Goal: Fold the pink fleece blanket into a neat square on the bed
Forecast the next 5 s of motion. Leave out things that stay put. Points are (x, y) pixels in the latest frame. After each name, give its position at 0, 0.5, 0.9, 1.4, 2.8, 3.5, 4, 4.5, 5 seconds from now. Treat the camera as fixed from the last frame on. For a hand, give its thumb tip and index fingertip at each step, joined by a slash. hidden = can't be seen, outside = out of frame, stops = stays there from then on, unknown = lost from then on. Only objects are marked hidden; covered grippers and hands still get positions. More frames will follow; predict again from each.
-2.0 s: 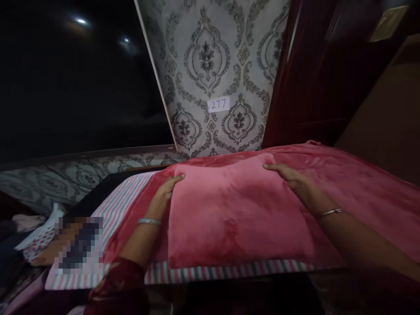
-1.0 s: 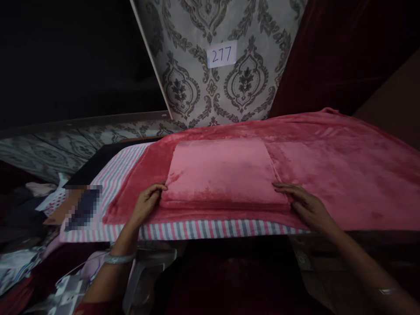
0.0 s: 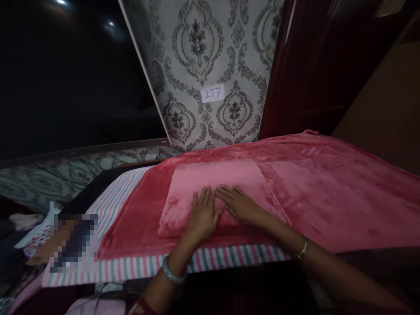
left hand: (219, 208)/(214, 192) (218, 211)/(216, 194) (222, 206)/(222, 192) (218, 197)/(222, 184) (220, 208)/(214, 191) (212, 197)/(212, 185) (212, 197)/(209, 183) (212, 196)/(208, 183) (213, 182)/(211, 171)
right hand: (226, 206)/(214, 194) (237, 183)/(234, 172) (230, 186)/(224, 178) (226, 194)/(222, 182) (222, 205)/(212, 194) (222, 192)/(216, 182) (235, 173)/(237, 164) (223, 182)/(222, 171) (224, 189)/(222, 177)

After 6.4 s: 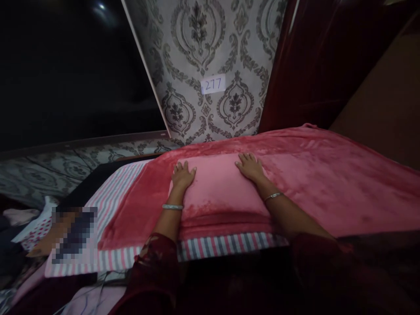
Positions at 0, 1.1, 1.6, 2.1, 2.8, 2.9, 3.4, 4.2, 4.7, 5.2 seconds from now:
left hand: (194, 167)/(186, 162) (190, 221)/(192, 205) (171, 210)/(169, 211) (172, 212)/(171, 209) (172, 211)/(171, 206) (175, 211)/(173, 206) (174, 210)/(173, 204) (173, 212)/(175, 209) (174, 212)/(176, 209) (170, 212)/(172, 210)
right hand: (237, 161)/(239, 155) (267, 218)/(256, 205) (290, 208)/(286, 208) (284, 211)/(282, 206) (277, 213)/(277, 212) (275, 214)/(276, 213) (288, 207)/(290, 209) (286, 208)/(285, 198) (281, 209)/(282, 202) (281, 205)/(286, 201)

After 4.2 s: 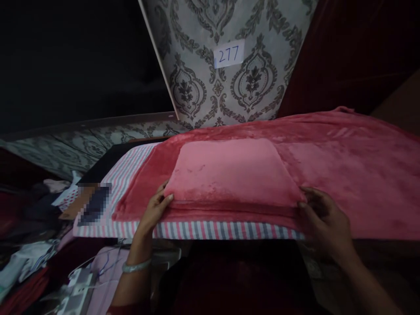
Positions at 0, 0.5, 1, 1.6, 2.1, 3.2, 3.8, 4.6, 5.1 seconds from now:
left hand: (176, 194)/(179, 192) (177, 195)/(180, 192) (174, 195)/(177, 193) (175, 196)/(179, 192) (168, 184)/(169, 181) (233, 203)/(235, 181) (259, 221)/(266, 195) (226, 177)/(231, 165) (194, 145)/(192, 141)
right hand: (297, 202)/(298, 190) (291, 202)/(293, 195) (292, 198)/(298, 194) (291, 198)/(293, 188) (298, 188)/(296, 180) (260, 162)/(259, 151) (258, 148)/(259, 140) (213, 199)/(202, 189) (211, 199)/(201, 187)

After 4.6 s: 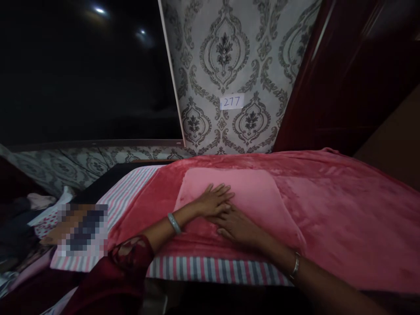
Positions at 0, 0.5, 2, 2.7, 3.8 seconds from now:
left hand: (230, 207)/(234, 195) (199, 171)/(197, 167) (237, 253)/(245, 230) (239, 249)/(246, 229) (211, 175)/(211, 170)
right hand: (216, 231)/(205, 218) (215, 230)/(205, 216) (226, 187)/(220, 177) (251, 188)/(250, 177) (228, 236)/(217, 216)

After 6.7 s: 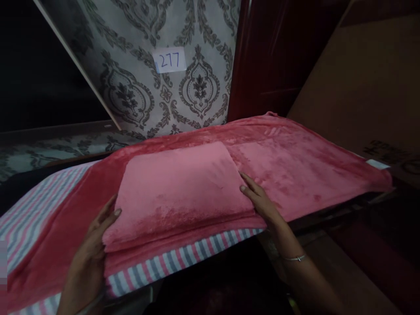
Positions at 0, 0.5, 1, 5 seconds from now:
folded pink fleece blanket: (182, 189) (179, 192) (177, 193) (208, 188)
left hand: (117, 215)/(119, 203) (114, 234)/(120, 218) (111, 227)/(117, 211) (167, 208)/(152, 186)
right hand: (239, 186)/(236, 172) (239, 185)/(234, 172) (239, 185)/(233, 172) (256, 228)/(239, 226)

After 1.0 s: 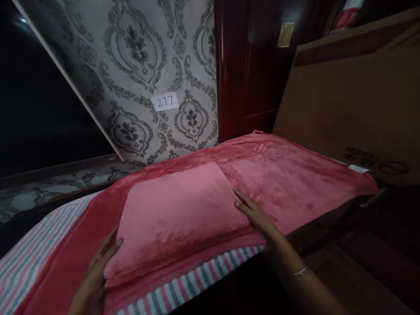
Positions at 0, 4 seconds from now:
folded pink fleece blanket: (178, 216) (206, 207)
left hand: (119, 255)/(123, 239) (169, 232)/(155, 211)
right hand: (235, 202)/(230, 190) (253, 244)/(239, 245)

